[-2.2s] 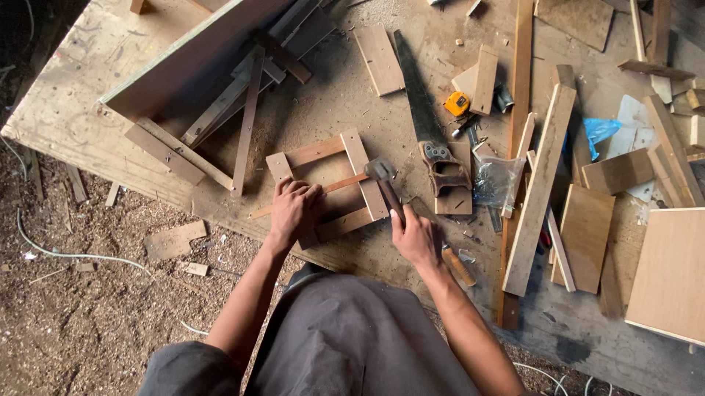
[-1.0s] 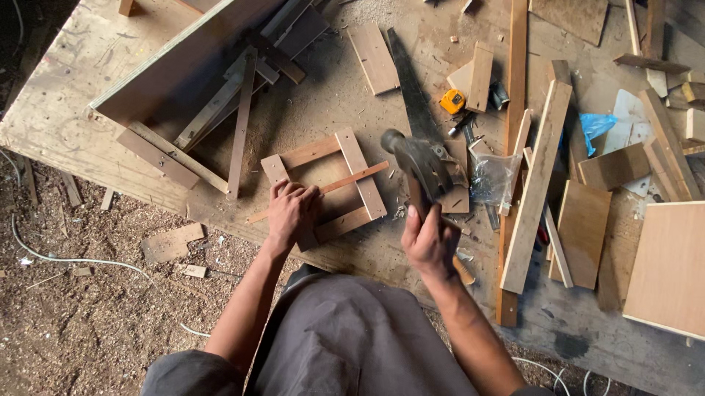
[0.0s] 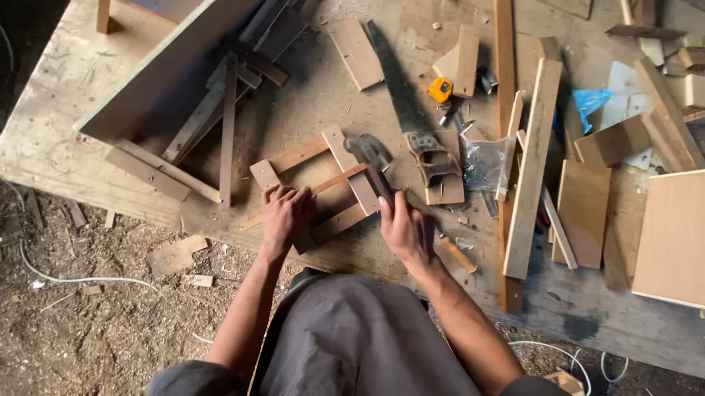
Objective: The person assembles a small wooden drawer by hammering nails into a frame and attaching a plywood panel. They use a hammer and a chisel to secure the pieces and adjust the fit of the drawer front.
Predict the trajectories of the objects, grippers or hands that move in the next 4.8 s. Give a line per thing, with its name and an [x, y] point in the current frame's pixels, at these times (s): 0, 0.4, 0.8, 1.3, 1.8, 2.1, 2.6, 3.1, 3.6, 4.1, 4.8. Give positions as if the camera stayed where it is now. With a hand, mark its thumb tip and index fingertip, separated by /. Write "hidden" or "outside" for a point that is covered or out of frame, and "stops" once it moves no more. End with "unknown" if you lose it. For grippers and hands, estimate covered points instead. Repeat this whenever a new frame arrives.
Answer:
claw hammer with wooden handle: [383, 189] [385, 196] [434, 186] [403, 180] [382, 189] [413, 191] [407, 198] [391, 190] [397, 183] [401, 198] [409, 197]
left hand: [315, 196]/[309, 189] [315, 197]/[309, 191] [315, 201]/[308, 188] [317, 195]/[310, 189] [317, 202]/[310, 189] [292, 173]/[268, 152] [319, 193]/[319, 174] [312, 202]/[320, 178] [313, 198]/[318, 175] [346, 167]/[350, 155] [363, 163]/[365, 152]
right hand: [384, 198]/[393, 204] [387, 209]/[396, 206] [420, 203]/[428, 205] [399, 198]/[406, 202] [383, 202]/[393, 195] [411, 203]/[419, 204] [404, 210]/[409, 217] [392, 204]/[398, 204] [394, 193]/[400, 197] [397, 207]/[404, 209] [407, 206]/[412, 212]

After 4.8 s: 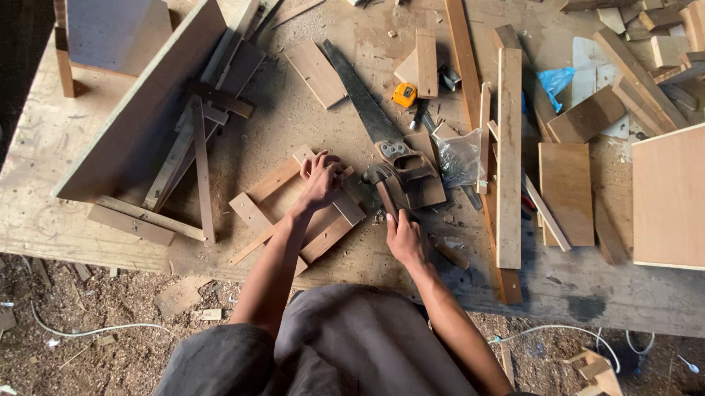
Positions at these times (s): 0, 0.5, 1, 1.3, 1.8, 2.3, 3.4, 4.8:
claw hammer with wooden handle: [389, 205] [389, 205] [390, 206] [392, 208] [391, 208] [392, 208] [394, 210] [406, 216]
small wooden drawer frame with cross strip: [298, 209] [299, 209] [299, 210] [300, 213] [291, 190] [291, 198] [294, 196] [295, 194]
short reddish wood strip offcut: [348, 172] [335, 156] [338, 151] stops
left hand: [341, 179]/[342, 168] [338, 171]/[334, 156] [310, 174]/[300, 174] [305, 219]/[300, 217] [297, 195]/[306, 197] [294, 200]/[308, 196] [317, 193]/[315, 182] [273, 220]/[234, 204]
right hand: [389, 214]/[395, 218] [389, 215]/[398, 213] [389, 216]/[396, 216] [391, 218]/[399, 215] [391, 218]/[402, 211] [389, 217]/[400, 212] [388, 215]/[401, 219] [353, 174]/[351, 167]

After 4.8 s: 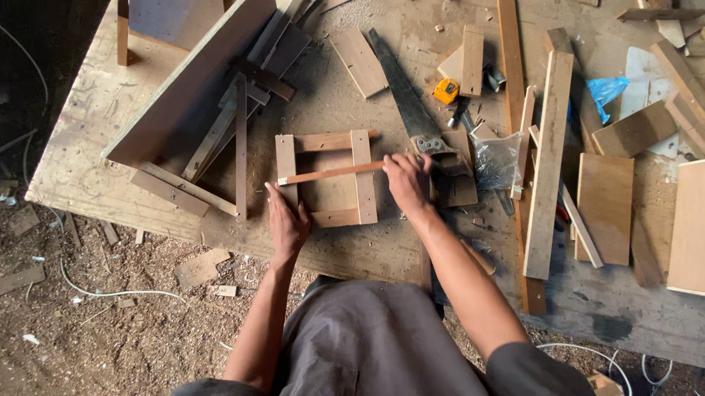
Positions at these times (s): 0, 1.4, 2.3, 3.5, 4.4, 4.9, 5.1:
small wooden drawer frame with cross strip: [326, 179] [330, 179] [324, 188] [351, 184] [345, 186] stops
small metal nail: hidden hidden hidden [404, 217] [333, 224] [334, 223] [340, 220]
left hand: [301, 203]/[265, 183] [302, 205]/[276, 184] [345, 214]/[324, 197] [351, 225]/[350, 216] [335, 227]/[332, 220] [337, 228]/[333, 223] [343, 225]/[339, 220]
right hand: [385, 166]/[385, 158] [391, 179]/[391, 171] [469, 220]/[471, 219] [403, 218]/[404, 215] [358, 251]/[370, 255] stops

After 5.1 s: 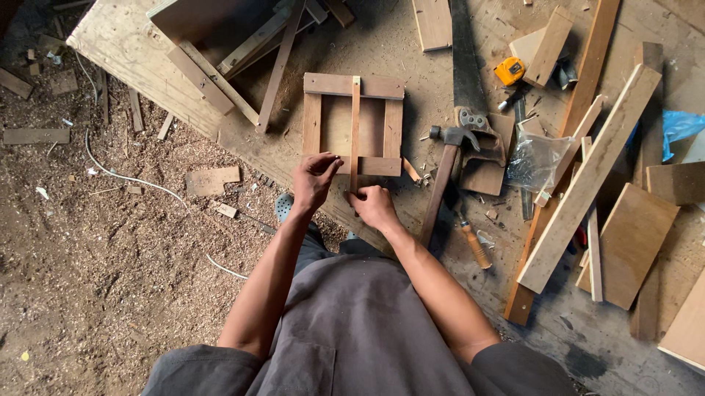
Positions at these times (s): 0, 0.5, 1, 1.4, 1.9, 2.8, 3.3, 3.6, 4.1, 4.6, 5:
claw hammer with wooden handle: [442, 180] [442, 180] [444, 181] [443, 183] [439, 179] [389, 184] [394, 185] [390, 186] [389, 179] [398, 174] [389, 177]
small metal nail: [338, 157] [351, 152] [353, 157] [353, 156] [353, 157] hidden hidden hidden hidden hidden hidden
left hand: [339, 163]/[337, 158] [351, 155]/[350, 151] [349, 163]/[352, 156] [347, 162]/[352, 155] [348, 161]/[353, 155] [346, 165]/[354, 156] [348, 164]/[356, 156] [350, 181]/[346, 145] [349, 184]/[350, 140] [351, 184]/[352, 140] [348, 184]/[345, 136]
right hand: [346, 193]/[355, 204] [373, 183]/[377, 202] [421, 190]/[445, 179] [434, 189]/[452, 181] [431, 182]/[442, 176] [394, 195]/[400, 180] [394, 195]/[402, 184] [392, 196]/[398, 182] [394, 190]/[399, 178] [399, 185]/[405, 179] [395, 190]/[400, 186]

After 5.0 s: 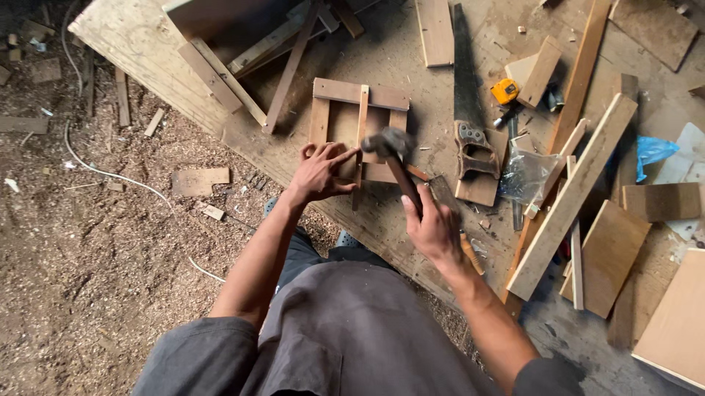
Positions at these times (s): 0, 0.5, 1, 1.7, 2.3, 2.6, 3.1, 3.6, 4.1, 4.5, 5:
claw hammer with wooden handle: [410, 187] [419, 183] [403, 185] [422, 195] [390, 195] [409, 182] [412, 199] [404, 196] [414, 205] [409, 197] [415, 195]
small wooden drawer frame with cross strip: [359, 132] [364, 134] [360, 131] [361, 132] [359, 127] [360, 128] [369, 118] [368, 107] [369, 113] stops
left hand: [357, 193]/[357, 145] [335, 181]/[339, 157] [334, 181]/[338, 156] [334, 181]/[339, 156] [338, 181]/[339, 154] [338, 179]/[340, 152] [342, 167]/[351, 142] [352, 162]/[351, 138] stops
right hand: [410, 201]/[413, 197] [416, 195]/[423, 195] [402, 198]/[406, 190] [410, 200]/[415, 200] [394, 200]/[400, 196] [404, 195]/[410, 195] [412, 212]/[415, 215] [404, 207]/[413, 201] [413, 216]/[416, 217] [408, 210]/[415, 206] [408, 202]/[416, 196]

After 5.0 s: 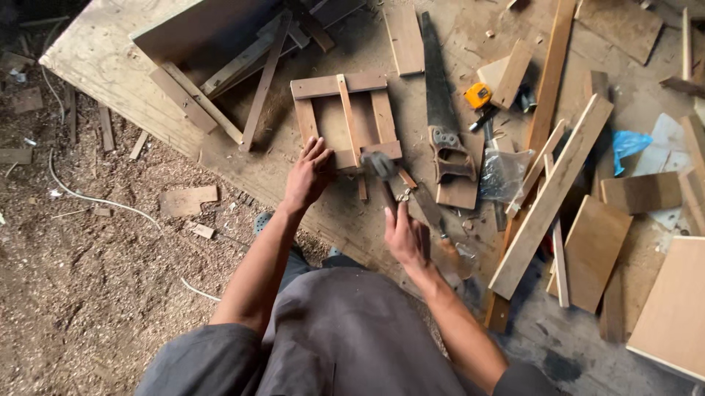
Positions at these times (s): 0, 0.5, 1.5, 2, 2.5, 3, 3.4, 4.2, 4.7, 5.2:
claw hammer with wooden handle: [391, 200] [394, 199] [463, 198] stops
small wooden drawer frame with cross strip: [346, 122] [342, 122] [348, 138] [344, 146] [337, 170] [347, 169] [349, 170] [350, 167] [344, 173] [348, 173]
chisel with orange wooden handle: [443, 235] [443, 235] [443, 235] [443, 228] [374, 180] [351, 166] stops
left hand: [331, 173]/[328, 147] [332, 175]/[326, 147] [325, 186]/[326, 158] [336, 171]/[320, 178] [326, 174]/[323, 165] [313, 133]/[309, 131] [313, 132]/[310, 129] [310, 130]/[309, 125] [316, 129]/[313, 124] [316, 129]/[314, 125]
right hand: [384, 207]/[393, 201] [391, 207]/[396, 209] [456, 203]/[472, 199] [433, 230]/[445, 222] [376, 191]/[380, 184] [348, 176]/[358, 160] [348, 178]/[353, 158] [350, 181]/[352, 157] [351, 182]/[354, 158] [347, 175]/[349, 152]

